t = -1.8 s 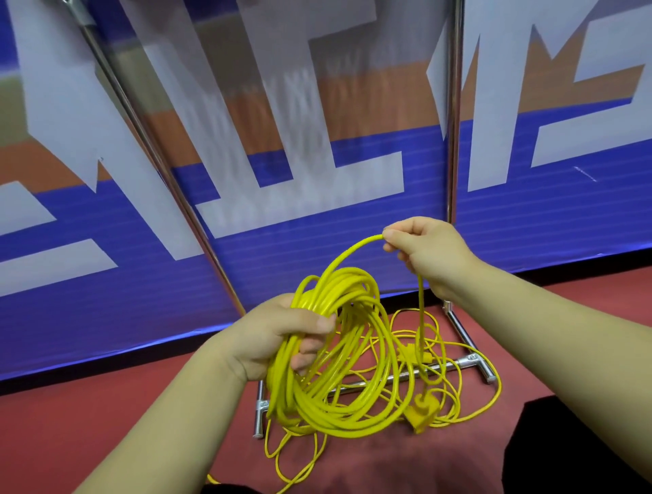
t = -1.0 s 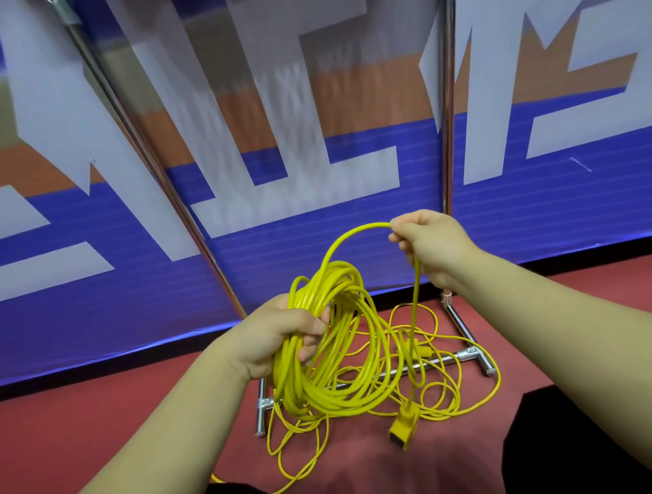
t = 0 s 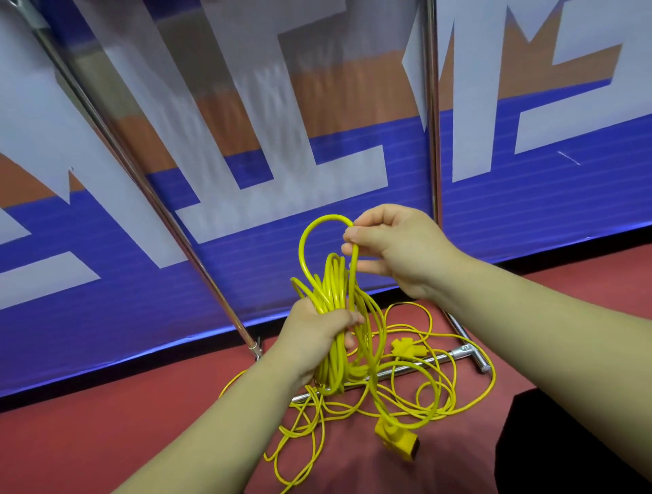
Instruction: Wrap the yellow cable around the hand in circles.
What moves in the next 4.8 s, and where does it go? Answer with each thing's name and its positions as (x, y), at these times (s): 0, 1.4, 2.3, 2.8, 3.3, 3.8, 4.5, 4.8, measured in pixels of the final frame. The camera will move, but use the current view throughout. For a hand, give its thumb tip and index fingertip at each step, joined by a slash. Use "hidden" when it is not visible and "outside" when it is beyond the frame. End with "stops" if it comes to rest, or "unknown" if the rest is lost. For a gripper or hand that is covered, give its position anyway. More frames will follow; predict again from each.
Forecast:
yellow extension cable: (338, 321) (242, 328) (284, 311) (275, 313) (270, 333) (263, 326) (257, 311) (245, 322)
left hand: (358, 314)/(363, 318) (259, 293)/(256, 291) (291, 284)/(301, 289) (277, 283)/(293, 281) (268, 292)/(280, 293) (263, 281)/(267, 280) (247, 273)/(259, 275) (239, 280)/(239, 281)
right hand: (345, 233)/(351, 225) (309, 282)/(302, 304) (333, 306)/(329, 309) (315, 339)/(316, 328) (318, 293)/(312, 290) (312, 306)/(309, 297) (333, 361)/(323, 338) (328, 332)/(319, 318)

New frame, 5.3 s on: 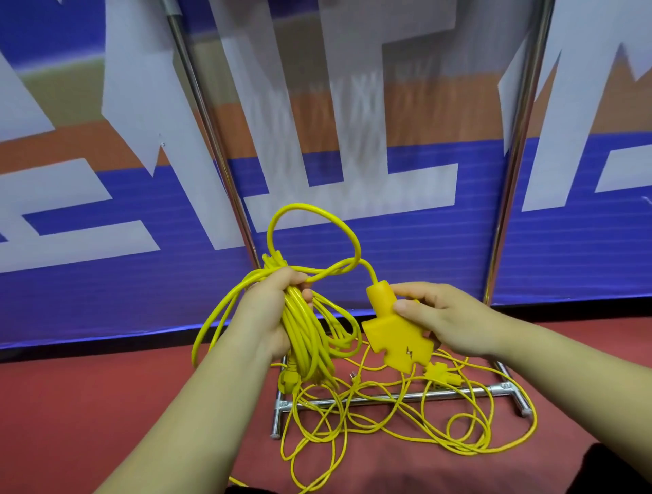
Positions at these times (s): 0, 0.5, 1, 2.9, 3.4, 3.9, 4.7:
yellow extension cable: (304, 324) (337, 344) (357, 331) (351, 310) (352, 315) (347, 321) (340, 323)
left hand: (309, 278)/(312, 284) (351, 304)/(353, 310) (373, 288)/(382, 284) unknown
right hand: (394, 303)/(377, 292) (401, 305)/(390, 280) (409, 291)/(406, 272) (419, 246)/(409, 264) (420, 249)/(390, 265) (429, 273)/(404, 248) (435, 252)/(394, 282)

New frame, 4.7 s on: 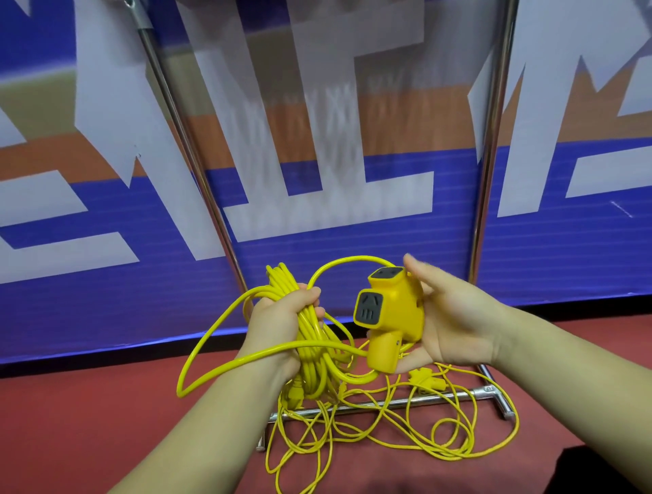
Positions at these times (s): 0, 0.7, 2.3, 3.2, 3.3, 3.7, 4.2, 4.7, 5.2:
yellow extension cable: (311, 334) (308, 340) (331, 371) (322, 355) (322, 356) (296, 346) (311, 347) (319, 338) (307, 320)
left hand: (318, 291)/(314, 289) (316, 299)/(312, 297) (362, 357)/(357, 356) (346, 363)/(339, 351) (346, 361)/(340, 352) (321, 326)/(315, 334) (330, 315)/(332, 311) (333, 305)/(340, 290) (326, 309)/(327, 295)
right hand: (398, 262)/(363, 292) (389, 330)/(372, 326) (349, 347)/(344, 343) (423, 314)/(417, 292) (426, 306)/(423, 294) (417, 314)/(413, 307) (380, 314)/(370, 307) (360, 344)/(359, 326) (372, 327)/(372, 317)

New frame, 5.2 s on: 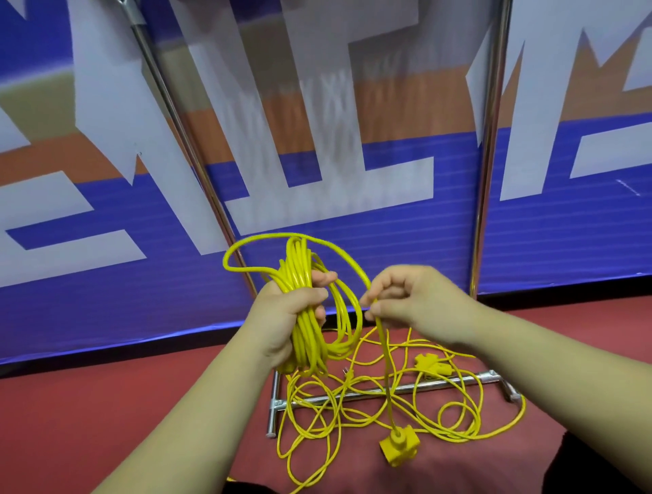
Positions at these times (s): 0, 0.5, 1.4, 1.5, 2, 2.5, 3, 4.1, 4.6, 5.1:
yellow extension cable: (309, 308) (366, 340) (301, 300) (286, 312) (265, 322) (299, 339) (315, 334) (377, 360) (363, 351) (347, 340)
left hand: (326, 296)/(328, 282) (394, 327)/(394, 318) (310, 262)/(308, 255) (299, 272)/(293, 266) (258, 272)/(258, 284) (306, 280)/(310, 293) (311, 271)/(323, 288) (382, 352)/(388, 334) unknown
right hand: (372, 312)/(372, 302) (384, 250)/(389, 238) (376, 340)/(387, 332) (379, 320)/(387, 311) (378, 328)/(375, 331) (371, 315)/(368, 312) (388, 322)/(382, 319) (451, 234)/(445, 233) unknown

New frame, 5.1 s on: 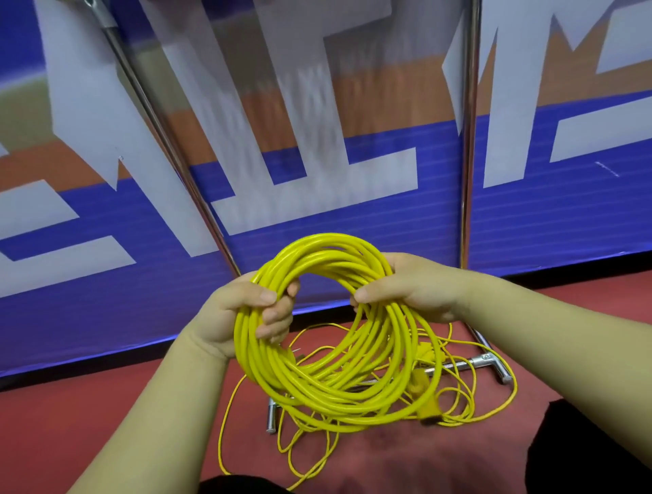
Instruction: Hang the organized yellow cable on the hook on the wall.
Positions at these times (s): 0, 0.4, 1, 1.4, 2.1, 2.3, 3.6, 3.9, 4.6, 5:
yellow extension cable: (331, 331) (344, 317) (335, 345) (310, 272) (275, 250) (281, 243) (310, 244) (320, 246) (349, 268) (363, 314)
left hand: (282, 300)/(300, 291) (308, 303)/(301, 273) (316, 305)/(321, 274) (266, 257)/(256, 232) (226, 254)/(211, 244) (231, 250)/(214, 236) unknown
right hand: (355, 301)/(350, 289) (351, 276)/(357, 266) (357, 319)/(348, 285) (375, 271)/(359, 287) (374, 265)/(371, 253) (381, 203)/(356, 222) (383, 254)/(350, 206) (377, 249)/(346, 211) (383, 242)/(380, 146) (381, 279)/(356, 194)

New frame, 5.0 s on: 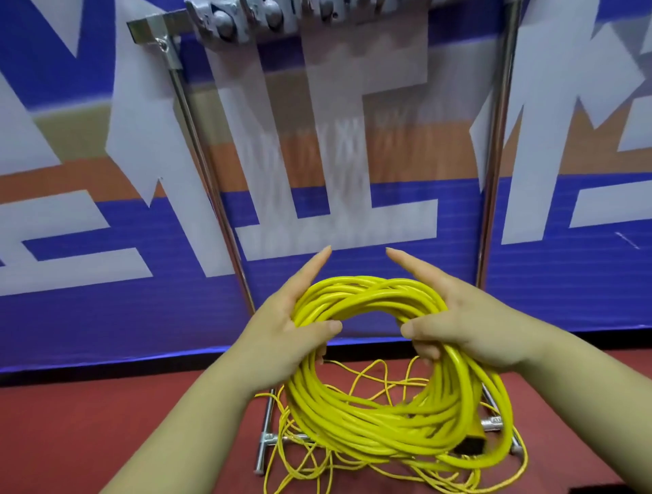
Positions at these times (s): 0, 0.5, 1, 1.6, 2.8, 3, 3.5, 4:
yellow extension cable: (382, 367) (371, 345) (384, 341) (413, 324) outside outside (457, 5) (461, 12)
left hand: (338, 322)/(334, 246) (312, 294)/(311, 237) (325, 306)/(321, 250) (358, 276)/(365, 238) outside outside outside outside
right hand: (403, 332)/(385, 245) (405, 312)/(391, 229) (410, 286)/(405, 225) (450, 285)/(439, 221) outside outside outside outside

